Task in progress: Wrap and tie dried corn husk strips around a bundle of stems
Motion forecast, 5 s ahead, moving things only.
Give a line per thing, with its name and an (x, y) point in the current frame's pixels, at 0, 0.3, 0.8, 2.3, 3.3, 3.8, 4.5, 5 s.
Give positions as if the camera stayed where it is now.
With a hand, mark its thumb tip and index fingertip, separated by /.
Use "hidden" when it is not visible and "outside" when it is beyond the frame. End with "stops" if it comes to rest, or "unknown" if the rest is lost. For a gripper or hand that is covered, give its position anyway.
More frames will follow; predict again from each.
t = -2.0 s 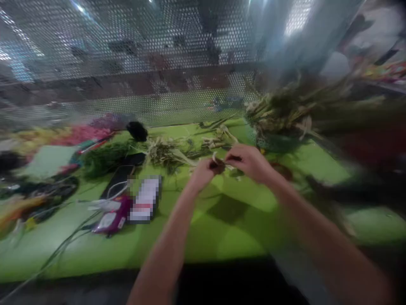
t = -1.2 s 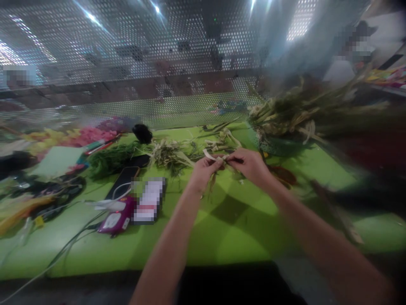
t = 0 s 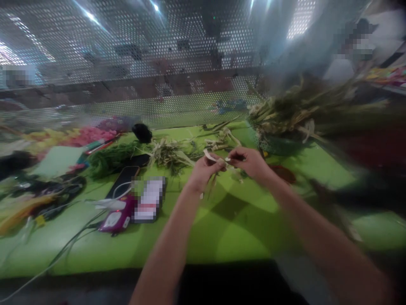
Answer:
left hand: (208, 164)/(202, 162) (206, 160)/(198, 159) (212, 171)/(208, 169) (206, 163)/(200, 160) (205, 161)/(198, 160) (205, 165)/(200, 161) (212, 171)/(208, 167) (207, 159)/(199, 161)

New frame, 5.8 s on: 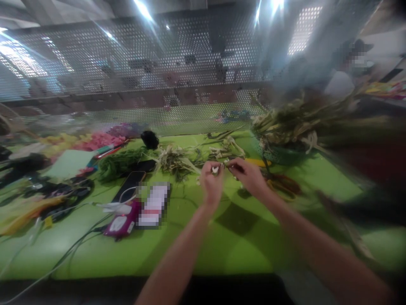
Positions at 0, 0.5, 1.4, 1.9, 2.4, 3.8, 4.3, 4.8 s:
small dried corn husk and stem bundle: (224, 167) (230, 162) (228, 166) (229, 173) (229, 177) (230, 185) (229, 186) (228, 180)
left hand: (205, 167)/(203, 169) (209, 174)/(215, 164) (209, 167)/(211, 164) (212, 171)/(215, 169) (214, 173)/(214, 173) (219, 181)/(212, 178) (214, 175)/(209, 174) (214, 177)/(211, 174)
right hand: (213, 170)/(210, 169) (215, 166)/(215, 165) (216, 169)/(217, 169) (216, 173)/(217, 173) (215, 175)/(217, 176) (212, 172)/(214, 174) (216, 171)/(216, 171) (217, 175)/(216, 176)

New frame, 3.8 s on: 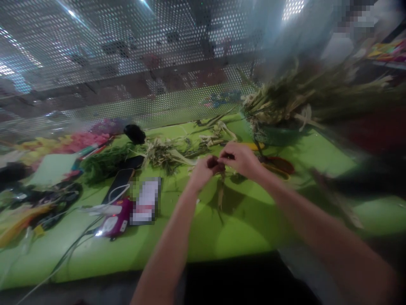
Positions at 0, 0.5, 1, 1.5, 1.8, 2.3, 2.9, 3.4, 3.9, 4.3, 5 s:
small dried corn husk and stem bundle: (221, 171) (220, 172) (220, 166) (219, 163) (220, 167) (219, 167) (220, 167) (221, 169) (220, 167) (220, 166) (214, 168)
left hand: (209, 168)/(203, 166) (203, 163)/(199, 162) (205, 164)/(201, 162) (204, 166)/(204, 162) (200, 164)/(201, 160) (197, 163)/(201, 159) (197, 161)/(201, 159) (198, 162)/(200, 159) (197, 162)/(195, 160) (197, 160)/(191, 160) (195, 159)/(192, 160)
right hand: (202, 160)/(204, 162) (205, 158)/(205, 158) (207, 162)/(207, 163) (206, 164)/(203, 160) (205, 164)/(205, 162) (204, 163)/(204, 162) (204, 163)/(201, 158) (208, 160)/(204, 158) (215, 162)/(211, 163) (211, 160)/(210, 159) (207, 161)/(206, 162)

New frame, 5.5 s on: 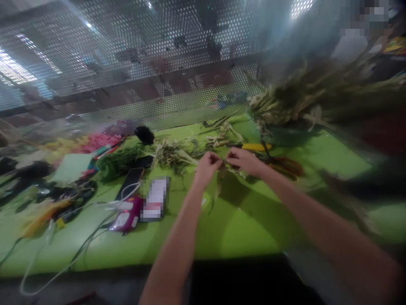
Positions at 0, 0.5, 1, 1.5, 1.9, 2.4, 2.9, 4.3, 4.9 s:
right hand: (209, 162)/(212, 162) (209, 162)/(212, 162) (223, 153)/(220, 149) (214, 163)/(212, 163) (218, 153)/(214, 145) (210, 162)/(207, 161) (210, 162)/(209, 164) stops

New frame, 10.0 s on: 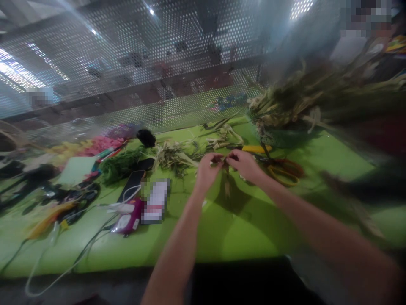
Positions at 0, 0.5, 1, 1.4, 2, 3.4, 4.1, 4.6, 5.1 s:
small dried corn husk and stem bundle: (226, 168) (225, 167) (223, 164) (221, 166) (221, 161) (221, 153) (219, 155) (221, 162) (234, 165)
left hand: (206, 164)/(206, 159) (204, 161)/(204, 160) (198, 159)/(198, 158) (197, 157)/(195, 158) (198, 156)/(197, 157) (195, 152)/(198, 154) (200, 155)/(200, 157) (204, 160)/(204, 159) (213, 163)/(208, 160)
right hand: (210, 161)/(211, 163) (210, 159)/(211, 162) (213, 157)/(213, 160) (212, 159)/(212, 161) (208, 164)/(208, 158) (205, 160)/(205, 155) (209, 160)/(207, 156) (218, 155)/(216, 154) (216, 153)/(216, 152)

